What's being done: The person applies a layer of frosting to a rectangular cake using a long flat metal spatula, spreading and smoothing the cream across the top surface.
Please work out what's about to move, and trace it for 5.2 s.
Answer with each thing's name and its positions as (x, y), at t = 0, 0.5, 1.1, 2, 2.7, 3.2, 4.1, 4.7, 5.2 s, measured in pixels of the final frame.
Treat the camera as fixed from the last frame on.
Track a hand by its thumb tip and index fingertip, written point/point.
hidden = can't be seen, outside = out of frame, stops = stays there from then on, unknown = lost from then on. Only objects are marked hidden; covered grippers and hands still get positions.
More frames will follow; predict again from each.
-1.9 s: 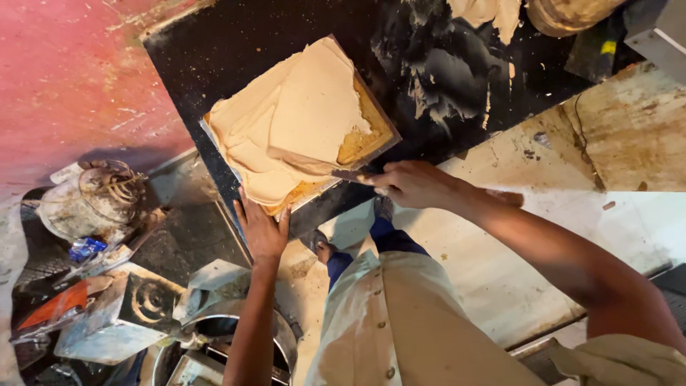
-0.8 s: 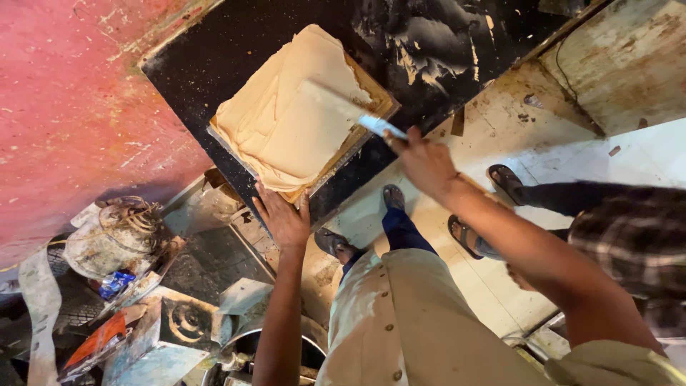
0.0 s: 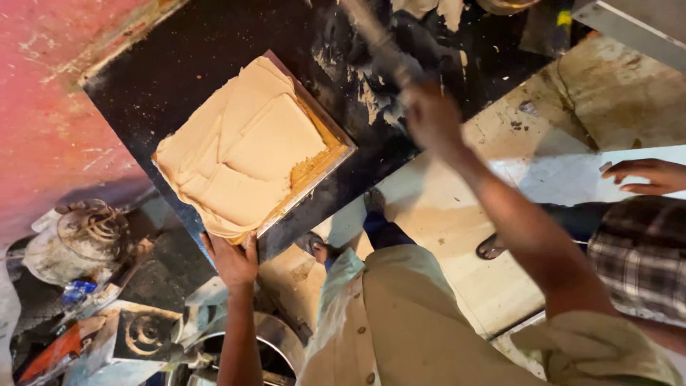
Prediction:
long flat metal spatula: (401, 73) (443, 97) (334, 163) (332, 164) (443, 17) (375, 132) (262, 145) (242, 159) (290, 107)
left hand: (254, 233)/(215, 219) (262, 239)/(230, 225) (247, 212)/(203, 204) (244, 205)/(200, 195) (258, 221)/(221, 207) (260, 220)/(221, 207) (249, 192)/(205, 183) (247, 191)/(202, 179) (245, 190)/(201, 179)
right hand: (409, 106)/(402, 97) (466, 110)/(450, 99) (352, 183)/(346, 178) (346, 194)/(341, 189) (446, 37)/(443, 25) (401, 155)/(391, 136) (273, 171)/(269, 165) (252, 180)/(246, 173) (304, 131)/(294, 112)

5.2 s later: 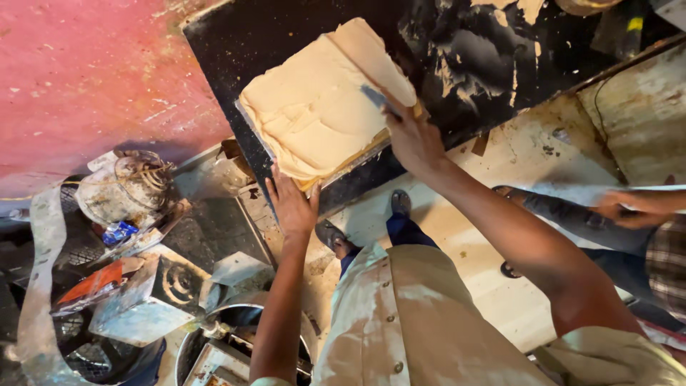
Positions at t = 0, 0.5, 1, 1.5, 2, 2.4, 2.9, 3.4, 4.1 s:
long flat metal spatula: (384, 104) (439, 86) (509, 91) (386, 142) (364, 177) (315, 186) (327, 177) (374, 129) (375, 107)
left hand: (318, 183)/(279, 166) (317, 201)/(281, 183) (326, 205)/(297, 185) (306, 183)/(268, 167) (301, 178)/(261, 161) (300, 178)/(261, 158) (300, 178)/(260, 159) (301, 177)/(257, 163) (300, 179)/(254, 163)
right hand: (394, 128)/(386, 110) (450, 113)/(452, 122) (532, 113)/(518, 98) (405, 160)/(395, 150) (392, 193)/(375, 180) (333, 215)/(321, 198) (343, 208)/(333, 194) (390, 152)/(375, 134) (389, 131)/(377, 115)

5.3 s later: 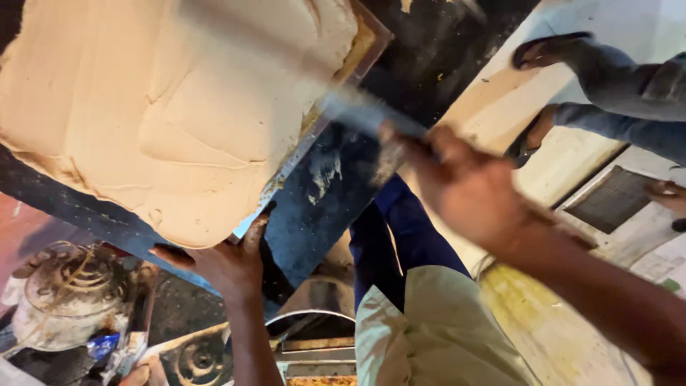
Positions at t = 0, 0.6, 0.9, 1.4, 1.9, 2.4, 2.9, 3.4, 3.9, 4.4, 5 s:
long flat metal spatula: (370, 116) (324, 65) (266, 158) (237, 96) (387, 82) (293, 208) (250, 197) (310, 227) (365, 187) (465, 98) (505, 119)
left hand: (262, 221)/(187, 206) (267, 215)/(191, 196) (270, 216)/(192, 197) (270, 214)/(196, 193) (272, 213)/(198, 192) (270, 217)/(195, 194) (269, 210)/(172, 200) (270, 214)/(167, 211) (280, 208)/(188, 204) (286, 218)/(198, 206) (303, 236)/(219, 231)
right hand: (422, 161)/(394, 136) (350, 120)/(331, 102) (314, 188)/(300, 181) (287, 146)/(253, 121) (415, 132)/(401, 107) (339, 248)/(315, 223) (288, 236)/(265, 215) (348, 273)/(327, 256) (391, 213)/(370, 196) (473, 156)/(469, 108) (517, 141)/(518, 103)

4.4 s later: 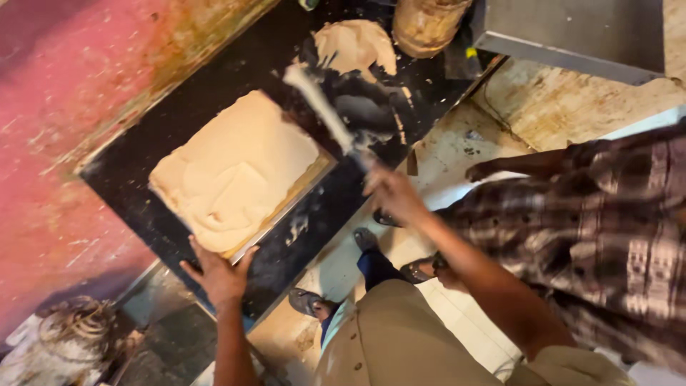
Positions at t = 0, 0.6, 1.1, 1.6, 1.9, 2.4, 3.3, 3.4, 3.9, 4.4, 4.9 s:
long flat metal spatula: (359, 155) (397, 174) (444, 137) (432, 117) (408, 117) (425, 83) (392, 113) (400, 133) (413, 102) (407, 100) (389, 139)
left hand: (257, 248)/(197, 237) (269, 262)/(208, 253) (411, 104)/(416, 85) (458, 12)/(453, 25) (472, 51)/(453, 30) (260, 290)/(225, 307) (248, 292)/(215, 303) (247, 290)/(214, 301) (237, 285)/(205, 292) (229, 284)/(197, 290) (238, 282)/(205, 289)
right hand: (372, 189)/(364, 161) (410, 188)/(401, 163) (458, 154)/(452, 133) (446, 142)/(442, 123) (402, 111)/(398, 86) (439, 116)/(429, 87) (388, 116)/(384, 91) (400, 139)/(393, 117) (426, 111)/(410, 93) (408, 120)/(405, 91) (392, 138)/(383, 116)

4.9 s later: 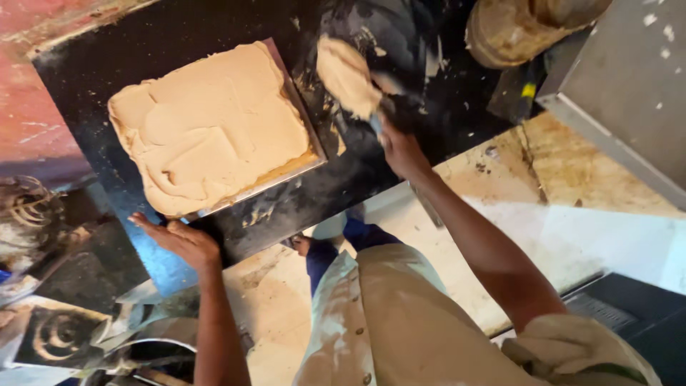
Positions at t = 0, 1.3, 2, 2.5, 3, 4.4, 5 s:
long flat metal spatula: (379, 129) (386, 179) (422, 56) (415, 71) (336, 123) outside (320, 58)
rectangular frosted cake on a silver board: (212, 129) (212, 129) (212, 129) (212, 129) (212, 129) (173, 89) (184, 100)
left hand: (171, 221)/(134, 217) (191, 220)/(148, 214) (367, 156)/(371, 162) (351, 172)/(354, 176) (314, 198)/(317, 199) (164, 189)/(191, 176) (45, 192)/(89, 196)
right hand: (382, 129)/(381, 102) (394, 191)/(393, 163) (405, 87)/(399, 78) (458, 17)/outside (494, 8)/outside (245, 1)/(235, 2) (306, 63)/(302, 59)

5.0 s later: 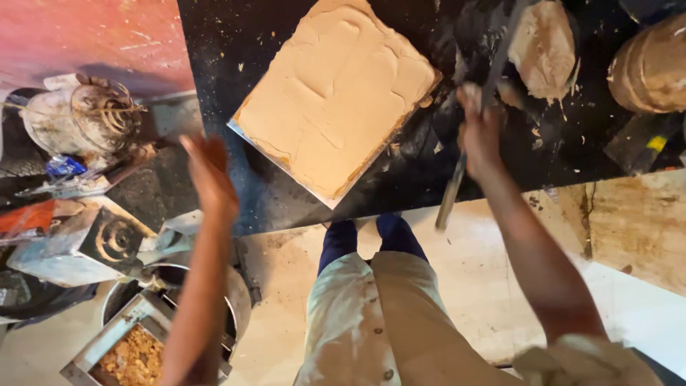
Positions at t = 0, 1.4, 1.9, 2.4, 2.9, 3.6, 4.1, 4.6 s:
long flat metal spatula: (482, 102) (512, 137) (517, 139) (523, 137) (477, 127) (440, 200) (413, 207) (437, 178)
rectangular frosted cake on a silver board: (334, 99) (283, 90) (261, 104) (253, 106) (264, 84) (243, 89) (229, 96) (260, 101)
left hand: (189, 145)/(211, 156) (237, 176)/(254, 149) (319, 162)/(332, 142) (450, 187)/(445, 151) (259, 154)/(289, 135) (243, 168)/(254, 157) (236, 149)/(260, 133) (203, 207)/(196, 181)
right hand: (468, 102)/(460, 96) (491, 150)/(481, 135) (497, 147)/(484, 133) (500, 157)/(488, 145) (456, 143)/(438, 149) (441, 207)/(436, 186) (417, 209)/(411, 185) (435, 188)/(435, 169)

